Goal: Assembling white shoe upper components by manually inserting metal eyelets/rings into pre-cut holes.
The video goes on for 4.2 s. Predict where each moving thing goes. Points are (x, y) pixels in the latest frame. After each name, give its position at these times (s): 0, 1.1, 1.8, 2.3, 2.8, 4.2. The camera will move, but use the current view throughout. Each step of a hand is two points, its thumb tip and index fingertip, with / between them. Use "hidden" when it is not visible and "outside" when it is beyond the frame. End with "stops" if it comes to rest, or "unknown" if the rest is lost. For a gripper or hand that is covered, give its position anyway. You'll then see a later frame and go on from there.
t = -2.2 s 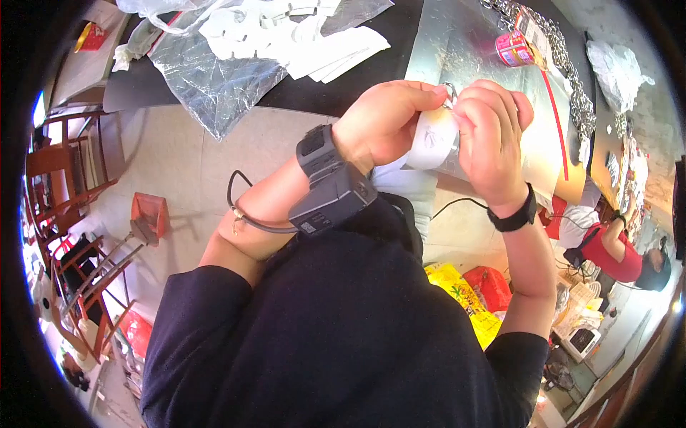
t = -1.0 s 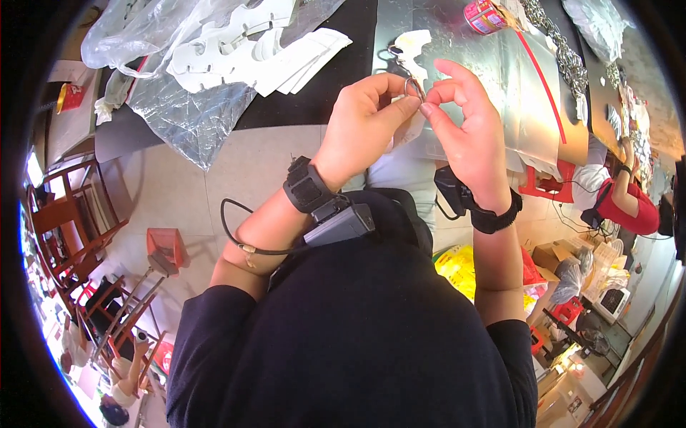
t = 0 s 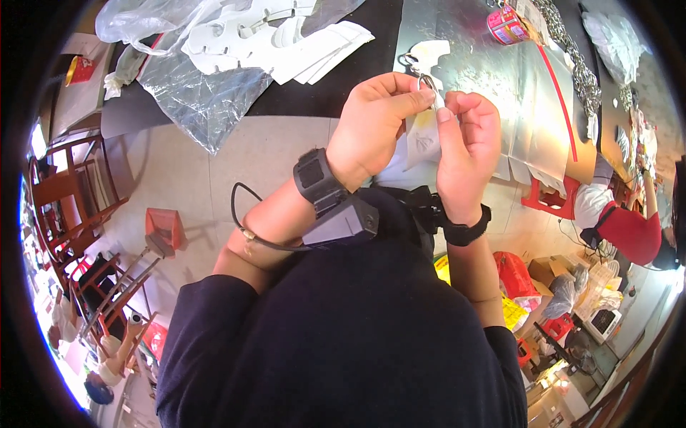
white shoe upper piece with metal rings: (428, 105) (433, 87) (435, 86) (427, 96) (432, 92) (458, 74)
left hand: (427, 91)/(423, 93) (425, 103)/(420, 95) (428, 94)/(422, 89) (416, 103)/(409, 96) (413, 108)/(411, 100) (448, 77)/(443, 71)
right hand: (435, 116)/(460, 88) (439, 109)/(454, 78) (433, 106)/(453, 74) (431, 107)/(449, 93) (428, 109)/(451, 92) (457, 89)/(464, 90)

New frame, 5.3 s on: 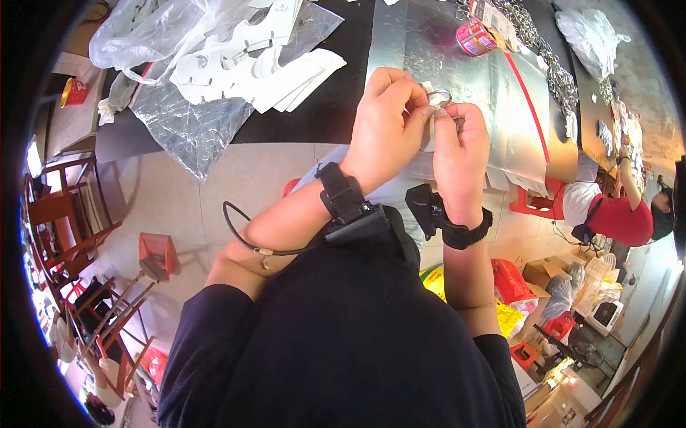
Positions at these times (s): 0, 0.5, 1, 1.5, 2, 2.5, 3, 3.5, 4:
white shoe upper piece with metal rings: (432, 111) (438, 127) (444, 129) (436, 125) (435, 120) (437, 132) (427, 124) (421, 121) (417, 135)
left hand: (425, 109)/(421, 102) (429, 114)/(427, 107) (431, 108)/(430, 106) (425, 114)/(425, 107) (425, 108)/(426, 101) (425, 107)/(425, 104) (412, 101)/(409, 98) (406, 101)/(403, 98) (406, 116)/(398, 112)
right hand: (440, 112)/(442, 114) (452, 114)/(450, 113) (457, 119)/(456, 116) (445, 123)/(447, 122) (443, 120)/(445, 118) (448, 125)/(449, 121) (435, 126)/(442, 125) (428, 125)/(435, 123) (426, 135)/(435, 132)

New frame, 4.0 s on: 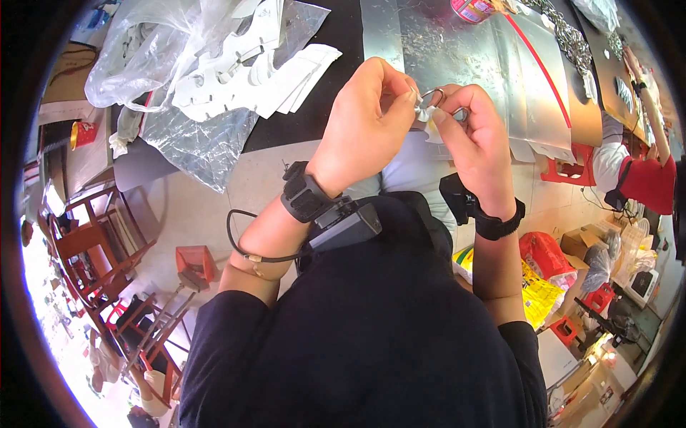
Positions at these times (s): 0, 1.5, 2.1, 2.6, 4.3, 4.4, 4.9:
white shoe upper piece with metal rings: (426, 116) (422, 116) (410, 84) (426, 64) (424, 31) (426, 32) (439, 30)
left hand: (410, 98)/(402, 95) (407, 98)/(389, 78) (393, 71)/(367, 56) (404, 54)/(389, 38) (407, 19)/(393, 5) (408, 22)/(397, 5) (418, 20)/(411, 2)
right hand: (436, 115)/(444, 111) (436, 113)/(456, 101) (428, 81)/(442, 68) (440, 55)/(452, 43) (432, 30)/(445, 18) (436, 30)/(448, 19) (447, 30)/(461, 20)

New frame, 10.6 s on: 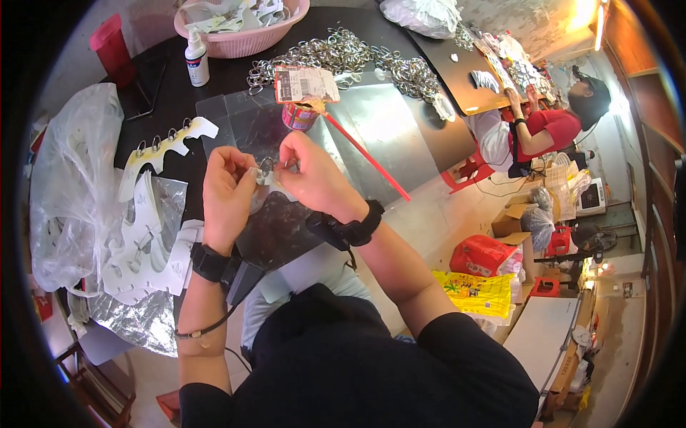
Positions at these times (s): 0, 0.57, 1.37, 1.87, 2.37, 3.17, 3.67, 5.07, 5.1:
white shoe upper piece with metal rings: (268, 182) (268, 181) (278, 178) (278, 176) (283, 183) (281, 186) (286, 170) (320, 196) (321, 196)
left hand: (254, 171)/(244, 158) (254, 172)/(244, 157) (259, 165)/(246, 154) (262, 166)/(251, 153) (273, 172)/(263, 160) (268, 172)/(259, 164) (243, 207)/(219, 195) (312, 202)/(312, 198) (312, 202)/(312, 199)
right hand: (279, 173)/(287, 159) (278, 174)/(287, 161) (284, 169)/(293, 155) (289, 168)/(296, 154) (291, 174)/(297, 157) (287, 175)/(289, 155) (314, 178)/(308, 157) (334, 204)/(331, 187) (333, 206)/(331, 188)

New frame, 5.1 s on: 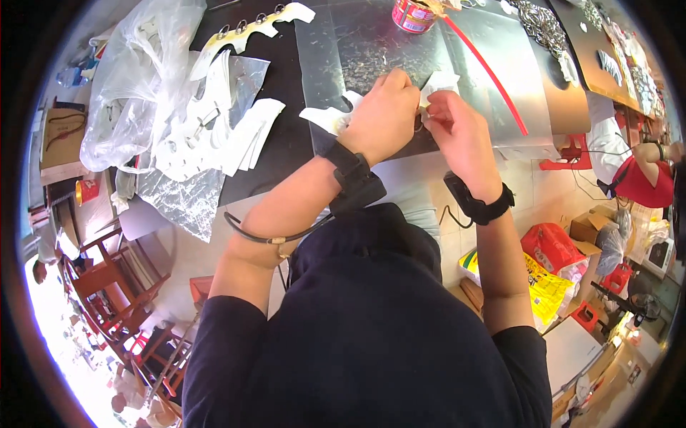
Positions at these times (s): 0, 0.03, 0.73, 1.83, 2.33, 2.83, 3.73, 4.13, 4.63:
right hand: (433, 118)/(435, 98) (432, 120)/(435, 99) (429, 116)/(429, 93) (429, 115)/(429, 89) (428, 119)/(434, 98) (429, 122)/(438, 113) (429, 120)/(439, 110) (429, 115)/(443, 105) (431, 110)/(446, 99)

